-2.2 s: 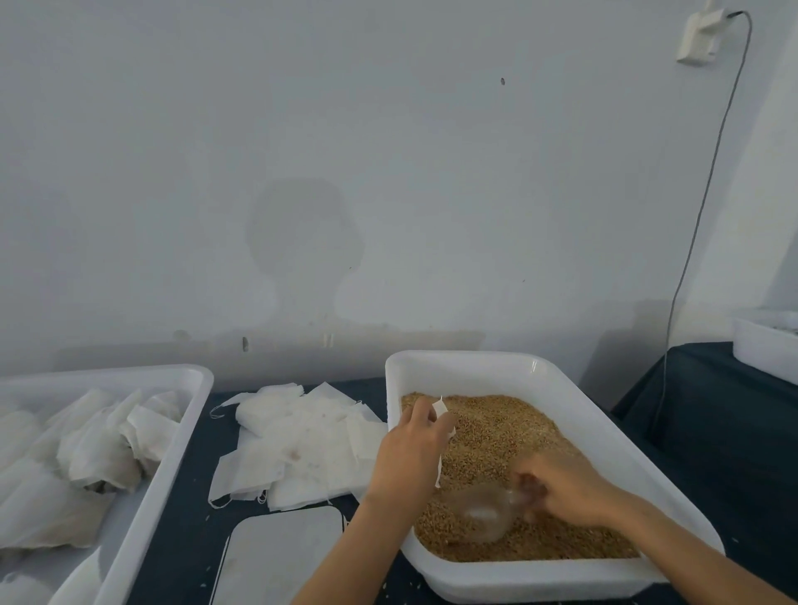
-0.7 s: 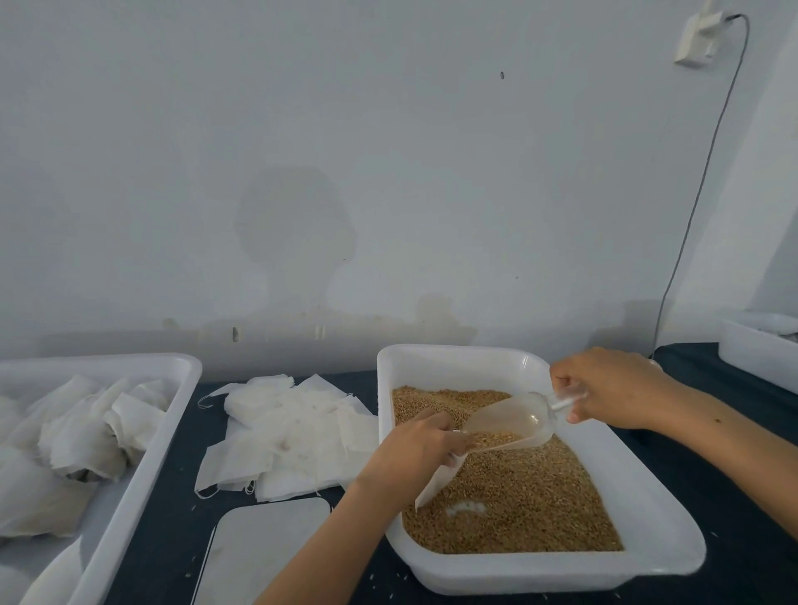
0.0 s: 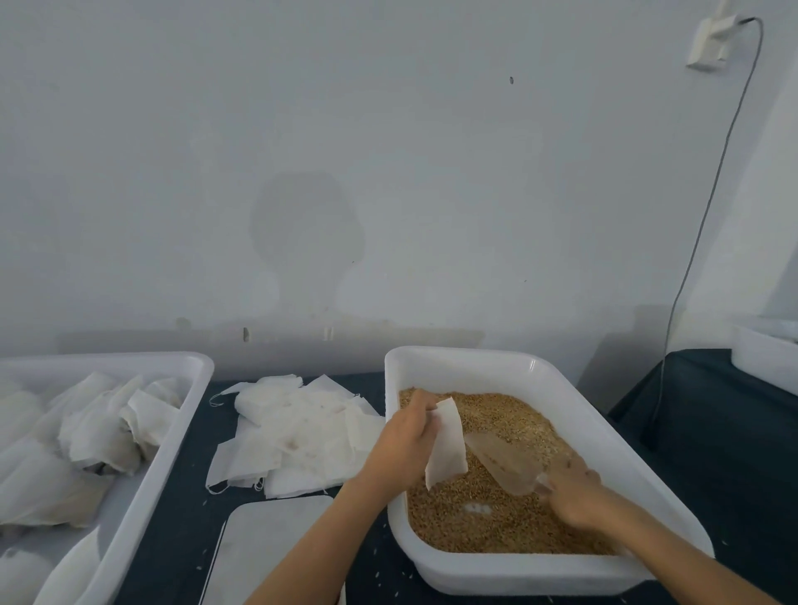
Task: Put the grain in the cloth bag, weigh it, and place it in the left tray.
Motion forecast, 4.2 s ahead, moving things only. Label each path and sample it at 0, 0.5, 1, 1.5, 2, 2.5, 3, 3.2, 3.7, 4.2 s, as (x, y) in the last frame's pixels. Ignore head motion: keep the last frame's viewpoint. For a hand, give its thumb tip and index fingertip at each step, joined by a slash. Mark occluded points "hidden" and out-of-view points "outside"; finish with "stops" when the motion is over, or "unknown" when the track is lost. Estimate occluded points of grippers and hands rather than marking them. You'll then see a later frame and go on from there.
clear plastic scoop: (517, 470) (497, 486) stops
white cloth drawstring bag: (446, 444) (422, 420) (287, 504) (277, 515) (279, 518) (279, 518) (284, 517) (268, 493) (3, 459) outside
left hand: (437, 412)/(438, 417) (398, 389)/(399, 404) (266, 454)/(267, 466) (257, 491)/(264, 457) (210, 495)/(216, 456) (214, 501)/(221, 460) (297, 482)/(285, 450) (277, 464)/(271, 441) (6, 436)/outside outside
right hand: (540, 488)/(552, 450) (446, 416)/(437, 423) (304, 477)/(320, 499) (305, 497)/(303, 465) (343, 479)/(347, 452) (342, 478)/(340, 459) (291, 481)/(306, 452) (271, 453)/(281, 426) (45, 414)/(41, 390) outside

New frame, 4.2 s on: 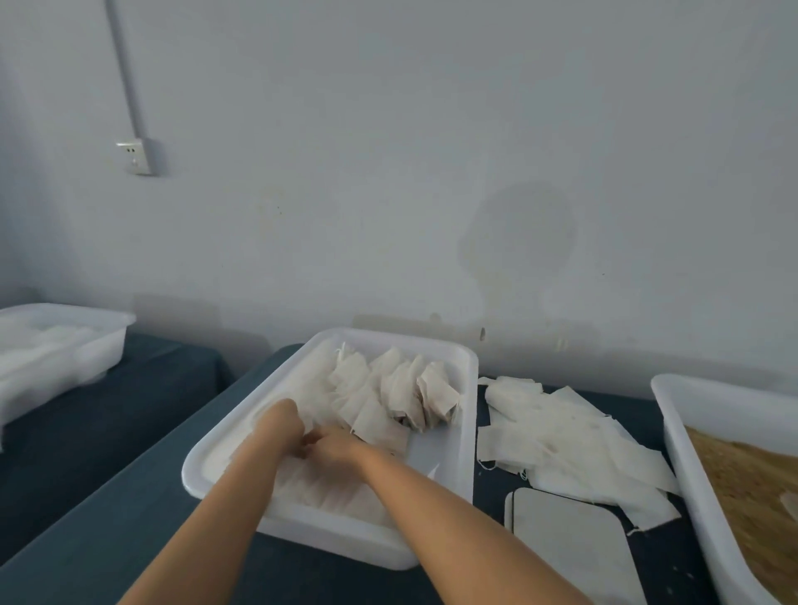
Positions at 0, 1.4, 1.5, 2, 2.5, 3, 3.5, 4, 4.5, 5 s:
white cloth drawstring bag: hidden (508, 399) (528, 392) outside outside outside outside outside outside outside
left hand: (298, 427)/(291, 415) (440, 383)/(443, 383) (480, 379)/(483, 375) outside/(792, 468) outside outside outside outside outside outside
right hand: (308, 450)/(302, 451) (530, 391)/(523, 403) (557, 376)/(560, 391) outside outside outside outside outside outside outside

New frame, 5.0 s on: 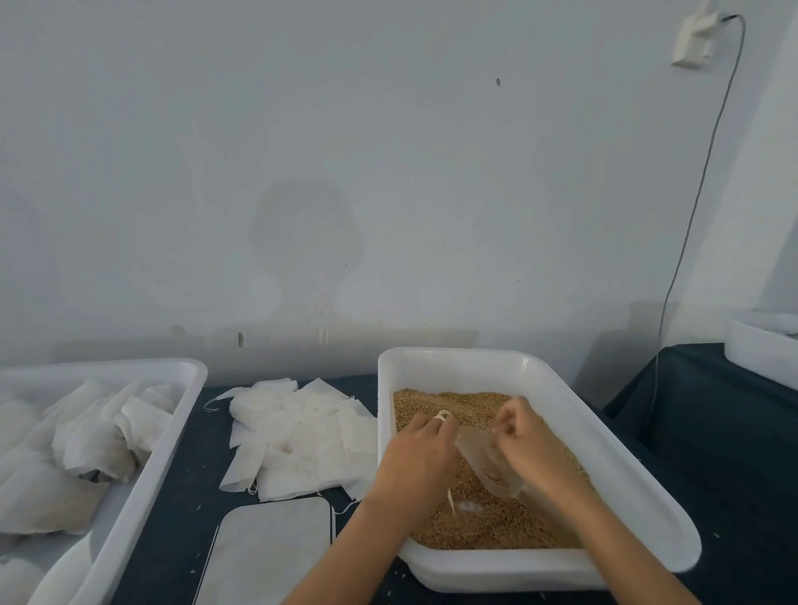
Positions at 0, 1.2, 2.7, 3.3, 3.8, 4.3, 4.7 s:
clear plastic scoop: (501, 474) (477, 478) (537, 427) (529, 435) (503, 469) (497, 473) (493, 476)
white cloth drawstring bag: (448, 468) (419, 401) (452, 476) (452, 444) (438, 406) (338, 424) (271, 495)
left hand: (448, 437)/(457, 429) (394, 409)/(418, 387) (469, 444)/(468, 443) (448, 412)/(450, 414) (422, 376)/(422, 385) (342, 385)/(335, 390) (257, 472)/(246, 461)
right hand: (491, 430)/(494, 425) (494, 488)/(503, 478) (570, 422)/(586, 410) (541, 457)/(549, 452) (513, 484)/(517, 479) (352, 431)/(343, 414) (268, 481)/(284, 489)

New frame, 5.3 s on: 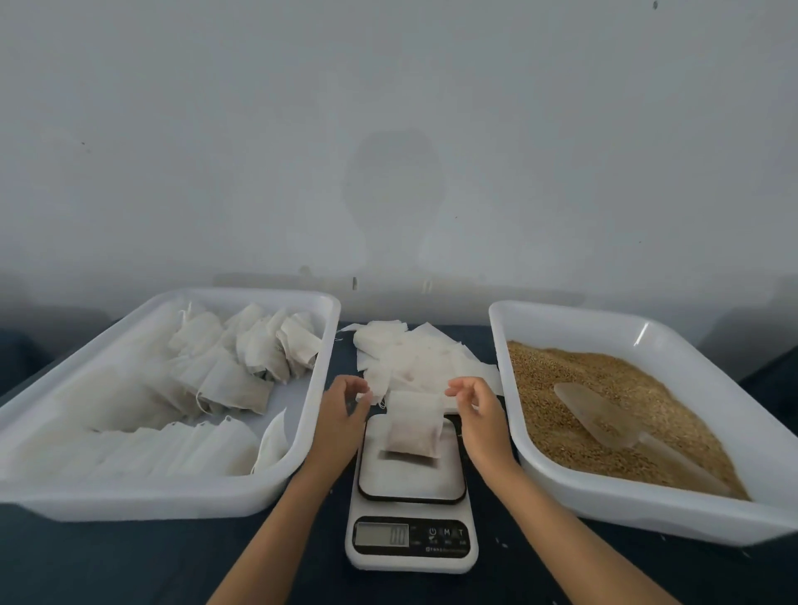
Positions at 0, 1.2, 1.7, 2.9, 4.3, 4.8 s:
white cloth drawstring bag: (413, 424) (412, 421) (288, 356) hidden hidden hidden
white cloth drawstring bag: hidden hidden hidden hidden (582, 351) (604, 403)
left hand: (368, 394)/(367, 387) (423, 398)/(401, 367) (287, 326)/(273, 328) (250, 327)/(249, 326) (565, 347)/(557, 354) (594, 389)/(584, 389)
right hand: (460, 390)/(449, 387) (421, 389)/(427, 373) (295, 309)/(292, 299) (337, 334)/(320, 337) (602, 336)/(578, 332) (628, 378)/(634, 383)

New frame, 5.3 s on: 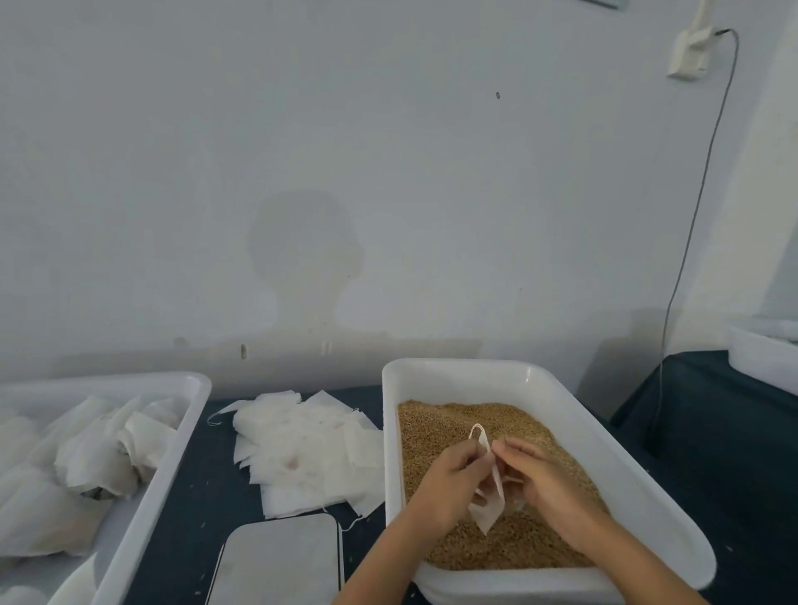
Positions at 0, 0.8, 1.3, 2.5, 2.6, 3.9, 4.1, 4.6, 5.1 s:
clear plastic scoop: hidden hidden hidden (499, 483) (498, 482) (483, 450) (517, 440) (537, 450) (524, 445)
white cloth drawstring bag: (486, 486) (487, 491) (483, 489) (456, 468) (440, 466) (448, 472) (448, 477) (451, 488) (444, 493)
left hand: (491, 456)/(493, 477) (492, 468)/(490, 486) (487, 471)/(487, 487) (454, 437)/(460, 429) (442, 435)/(448, 430) (453, 461)/(454, 455) (457, 460)/(457, 461) (450, 468)/(465, 457) (460, 467)/(457, 464)
right hand: (487, 448)/(480, 469) (487, 461)/(487, 480) (487, 464)/(471, 473) (516, 474)/(519, 461) (517, 488)/(518, 481) (497, 456)/(506, 457) (537, 462)/(547, 455) (562, 460)/(568, 450) (549, 451)/(552, 440)

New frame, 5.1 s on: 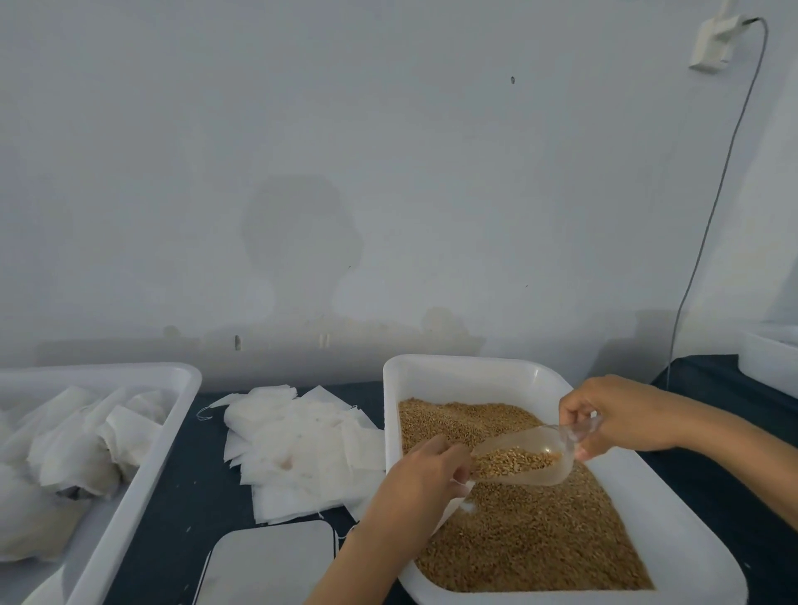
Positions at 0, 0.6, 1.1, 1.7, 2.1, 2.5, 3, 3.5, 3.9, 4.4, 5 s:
clear plastic scoop: (540, 454) (543, 455) (541, 450) (550, 462) (534, 455) (519, 504) (516, 510) (512, 517) stops
white cloth drawstring bag: (450, 503) (451, 504) (451, 505) (450, 501) (447, 482) (447, 454) (386, 456) (271, 533) (269, 550) stops
left hand: (469, 475)/(465, 471) (463, 469)/(461, 467) (462, 469)/(461, 468) (452, 457)/(451, 459) (445, 439)/(443, 446) (423, 409)/(424, 422) (371, 412)/(369, 415) (262, 515)/(238, 531) (257, 537)/(244, 527) (198, 526)/(201, 514) (211, 530)/(217, 520)
right hand: (566, 461)/(570, 449) (573, 459)/(575, 446) (568, 454)/(568, 441) (585, 475)/(584, 469) (550, 481)/(563, 482) (517, 478)/(524, 449) (380, 437)/(379, 444) (266, 504)/(280, 525) (278, 518)/(276, 524) (338, 501)/(338, 480) (330, 508)/(329, 491)

